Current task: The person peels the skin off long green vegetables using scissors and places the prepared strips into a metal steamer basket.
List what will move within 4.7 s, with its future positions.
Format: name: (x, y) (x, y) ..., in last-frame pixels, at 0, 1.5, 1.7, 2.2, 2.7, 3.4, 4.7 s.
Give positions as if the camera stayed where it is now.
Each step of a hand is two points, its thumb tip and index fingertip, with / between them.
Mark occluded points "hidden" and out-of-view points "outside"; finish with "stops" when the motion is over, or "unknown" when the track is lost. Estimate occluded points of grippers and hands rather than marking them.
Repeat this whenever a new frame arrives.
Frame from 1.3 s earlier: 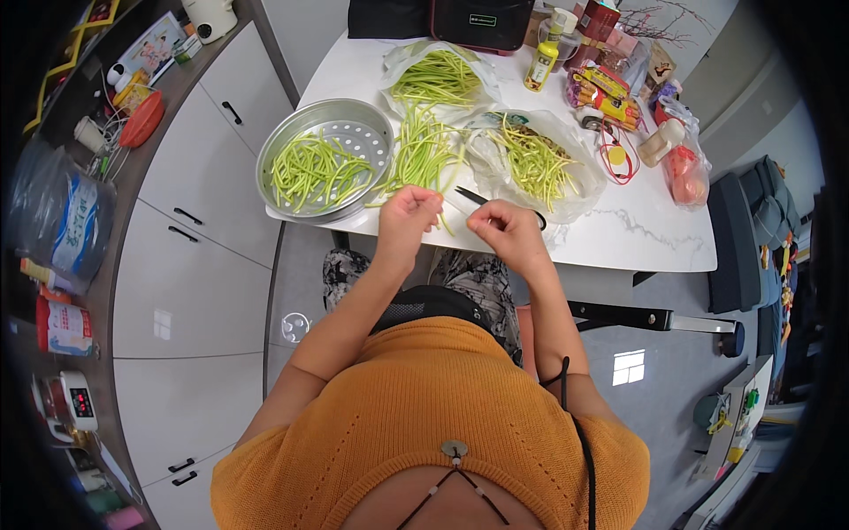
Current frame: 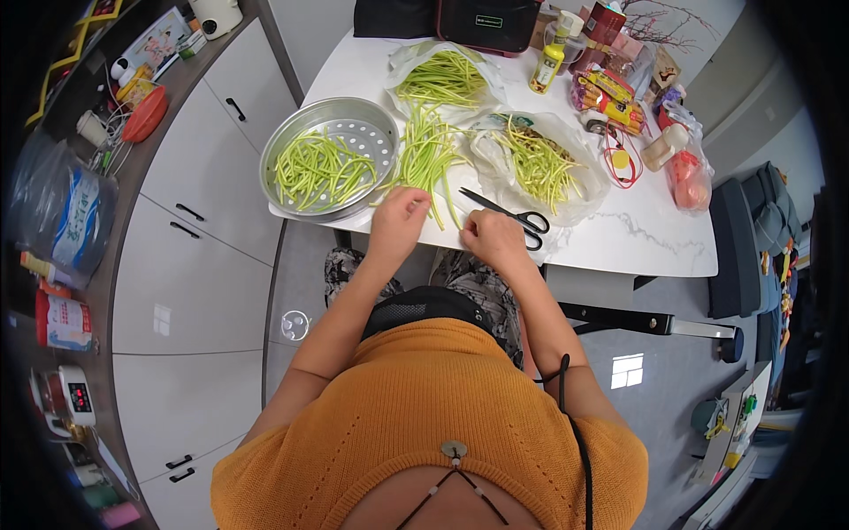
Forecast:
long green vegetable stalk: (451, 205) (492, 218) (495, 216) (485, 238) (490, 238) (487, 231) (488, 243)
left hand: (426, 204)/(425, 198) (470, 229)/(470, 228) (476, 238)/(476, 237) (474, 247)/(474, 245) (468, 240)/(468, 238) (467, 245)/(470, 238) (479, 252)/(480, 246)
right hand: (469, 232)/(475, 232) (511, 243)/(503, 218) (504, 240)/(495, 212) (506, 228)/(501, 215) (500, 246)/(481, 230) (510, 221)/(503, 209) (496, 237)/(485, 232)

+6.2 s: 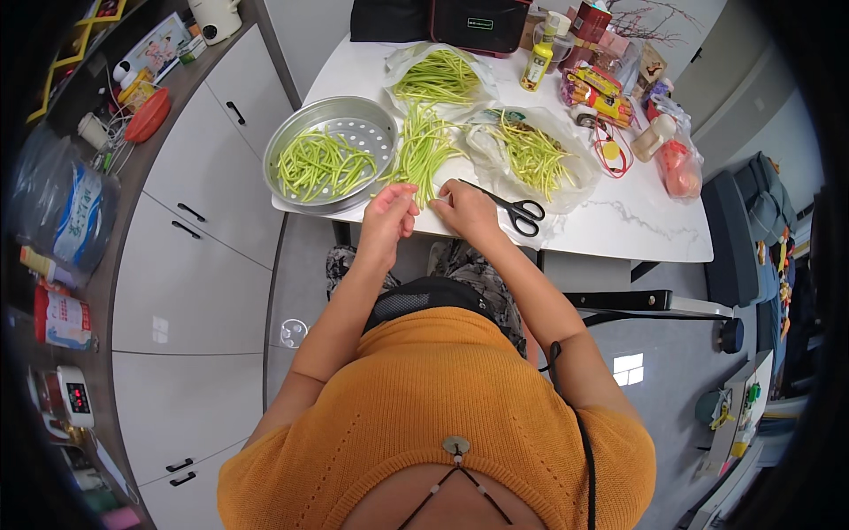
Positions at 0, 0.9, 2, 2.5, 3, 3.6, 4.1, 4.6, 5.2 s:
long green vegetable stalk: hidden (442, 209) (441, 215) (458, 217) (462, 214) (463, 228) (451, 216) (384, 194) (426, 209)
left hand: (407, 192)/(415, 189) (443, 199)/(447, 196) (424, 213)/(427, 203) (433, 223)/(434, 213) (438, 230)/(441, 216) (450, 242)/(450, 231) (447, 235)/(448, 225) (375, 184)/(383, 180) (422, 204)/(419, 197)
right hand: (435, 204)/(447, 201) (454, 222)/(461, 215) (470, 246)/(470, 243) (472, 232)/(460, 227) (477, 241)/(463, 203) (483, 218)/(472, 207) (476, 218)/(474, 208) (494, 215)/(485, 205) (448, 235)/(453, 227)

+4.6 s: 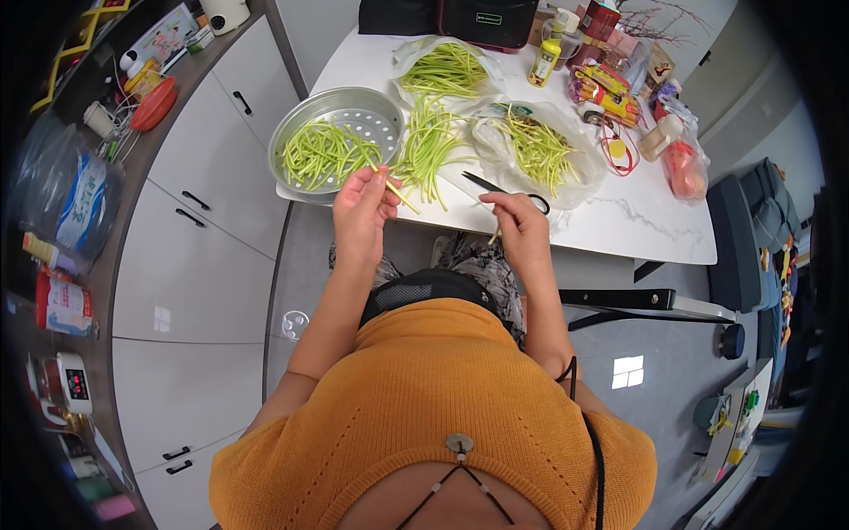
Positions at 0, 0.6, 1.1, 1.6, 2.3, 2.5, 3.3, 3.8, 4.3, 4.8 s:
long green vegetable stalk: (387, 184) (430, 200) (445, 204) (471, 215) (397, 185) (374, 157) hidden hidden hidden hidden
long green vegetable stalk: hidden hidden hidden hidden hidden hidden hidden hidden (427, 187) (413, 215)
left hand: (379, 174)/(387, 170) (425, 194)/(422, 187) (433, 208)/(443, 192) (459, 228)/(461, 220) (403, 185)/(410, 181) (369, 172)/(370, 166) (382, 187)/(383, 177) (409, 199)/(410, 189) (427, 188)/(437, 185) (412, 186)/(428, 192)
right hand: (498, 208)/(489, 197) (451, 226)/(456, 219) (476, 217)/(483, 214) (485, 205)/(487, 204) (478, 219)/(481, 213) (510, 197)/(511, 192) (469, 199)/(474, 191) (475, 184)/(483, 187) (466, 205)/(473, 202) (476, 209)/(482, 202)

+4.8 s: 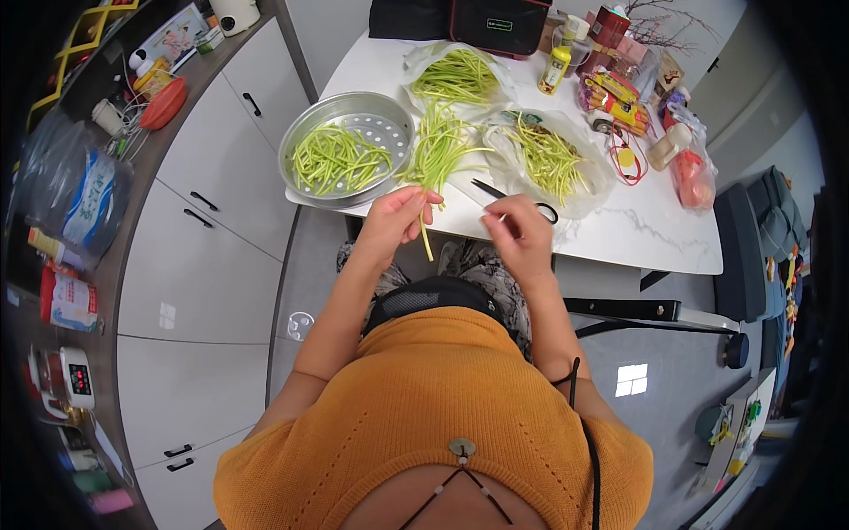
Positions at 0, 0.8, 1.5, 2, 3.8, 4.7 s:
long green vegetable stalk: (423, 223) (469, 211) (466, 227) (465, 211) (476, 220) (409, 188)
left hand: (422, 194)/(438, 200) (450, 217)/(461, 232) (463, 233)/(473, 244) (453, 224)/(457, 218) (465, 230)/(468, 219) (398, 176)/(412, 171)
right hand: (486, 218)/(492, 212) (516, 228)/(478, 203) (501, 207)/(484, 207) (523, 191)/(511, 176) (487, 219)/(481, 207) (516, 195)/(510, 189)

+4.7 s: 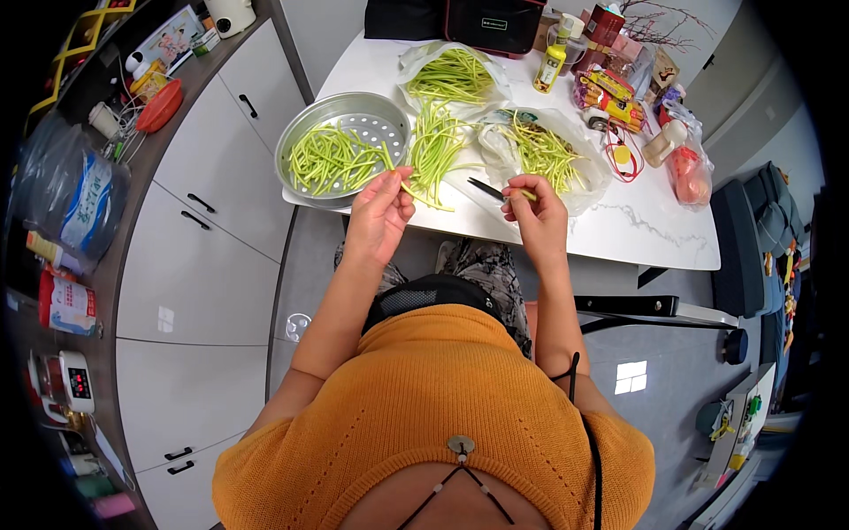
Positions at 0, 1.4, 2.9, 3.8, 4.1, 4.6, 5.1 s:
long green vegetable stalk: (405, 187) (469, 213) (445, 203) (456, 213) (463, 226) (457, 208) (454, 195)
left hand: (393, 175)/(407, 170) (462, 210)/(470, 219) (439, 196)/(448, 201) (448, 197)/(457, 211) (453, 204)/(465, 217) (442, 196)/(450, 211) (456, 215)/(459, 225)
right hand: (512, 193)/(506, 187) (492, 198)/(491, 194) (483, 209)/(487, 194) (468, 239)/(467, 220) (466, 241)/(463, 222) (482, 215)/(482, 205) (498, 205)/(498, 201)

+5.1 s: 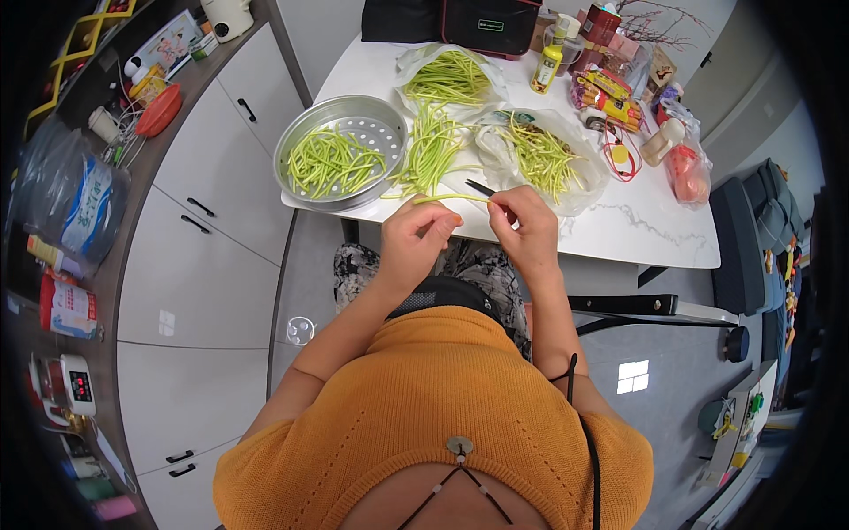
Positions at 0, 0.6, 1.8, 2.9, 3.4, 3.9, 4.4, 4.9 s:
black scissors: (491, 192) (491, 192) (491, 192) (525, 182) (546, 141) (554, 144) (515, 162) (495, 170)
long green vegetable stalk: (451, 197) (470, 214) (455, 197) (455, 152) (489, 145) (516, 157) (405, 144) hidden
left hand: (453, 217)/(456, 227) (460, 218)/(463, 209) (451, 206)/(452, 204) (456, 161)/(457, 151) (497, 150)/(492, 147) (519, 165)/(515, 160) (418, 149)/(417, 143) (403, 163)/(401, 158)
right hand: (495, 207)/(495, 203) (484, 219)/(486, 215) (521, 204)/(520, 196) (539, 247)/(533, 230) (527, 222)/(529, 211) (532, 212)/(534, 207) (530, 233)/(535, 202) (533, 224)/(535, 202)

